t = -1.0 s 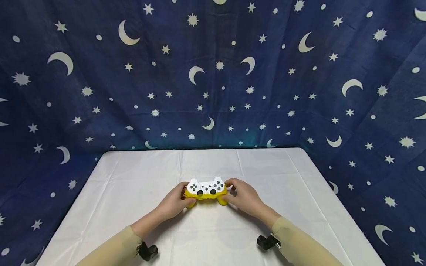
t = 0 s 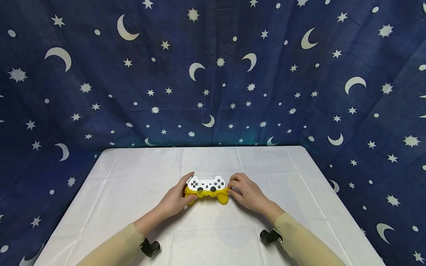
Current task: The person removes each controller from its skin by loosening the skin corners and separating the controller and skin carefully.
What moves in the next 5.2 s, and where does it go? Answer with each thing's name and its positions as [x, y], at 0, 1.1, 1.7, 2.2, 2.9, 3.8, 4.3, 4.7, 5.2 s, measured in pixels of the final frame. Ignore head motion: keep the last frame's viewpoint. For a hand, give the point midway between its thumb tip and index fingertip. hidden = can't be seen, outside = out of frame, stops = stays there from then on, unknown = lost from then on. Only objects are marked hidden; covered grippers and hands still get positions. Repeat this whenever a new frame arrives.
yellow silicone controller skin: [207, 194] [206, 192] [206, 192] [202, 193] [200, 195] [199, 198] [196, 197] [202, 197] [205, 192]
left hand: [196, 185] [191, 194] [192, 194] [190, 186] [195, 186] [196, 189] [196, 189] [195, 189] [192, 191]
right hand: [229, 193] [230, 200] [226, 200] [208, 190] [208, 191] [204, 193] [198, 199] [209, 194] [232, 195]

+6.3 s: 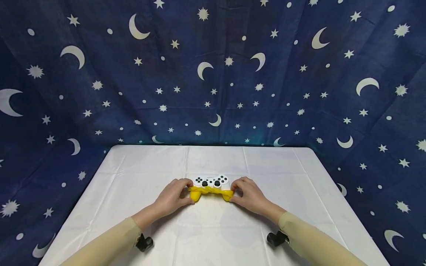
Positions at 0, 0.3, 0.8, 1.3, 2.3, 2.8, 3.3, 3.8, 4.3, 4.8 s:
yellow silicone controller skin: [211, 191] [211, 193] [211, 191] [213, 191] [212, 193] [208, 190] [208, 190] [207, 194] [203, 196] [198, 200]
left hand: [195, 196] [193, 197] [194, 194] [195, 196] [194, 199] [189, 194] [189, 196] [194, 199] [187, 199] [182, 203]
right hand: [232, 197] [232, 197] [231, 197] [232, 197] [231, 196] [226, 195] [227, 194] [221, 202] [216, 209] [212, 208]

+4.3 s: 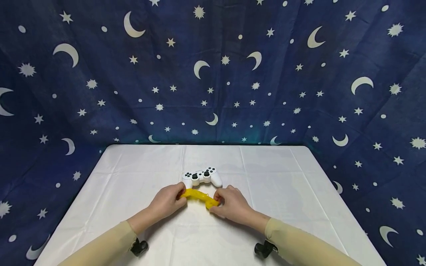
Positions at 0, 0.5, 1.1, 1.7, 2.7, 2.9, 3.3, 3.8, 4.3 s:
yellow silicone controller skin: [200, 195] [195, 199] [205, 189] [210, 191] [210, 189] [210, 189] [209, 188] [209, 183] [208, 179]
left hand: [184, 198] [179, 202] [190, 191] [194, 192] [195, 188] [195, 188] [196, 189] [195, 186] [192, 179]
right hand: [213, 208] [209, 208] [222, 188] [229, 185] [229, 188] [228, 188] [227, 188] [224, 188] [223, 184]

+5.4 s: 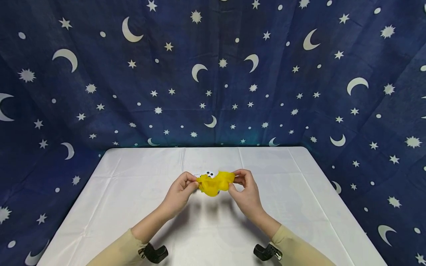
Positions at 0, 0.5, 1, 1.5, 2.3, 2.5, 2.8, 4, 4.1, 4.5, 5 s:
yellow silicone controller skin: [215, 183] [211, 193] [208, 192] [207, 196] [211, 195] [211, 196] [211, 195] [211, 191] stops
right hand: [233, 181] [227, 189] [227, 186] [226, 191] [225, 188] [225, 189] [225, 188] [227, 183] [228, 183] [229, 186] [232, 184]

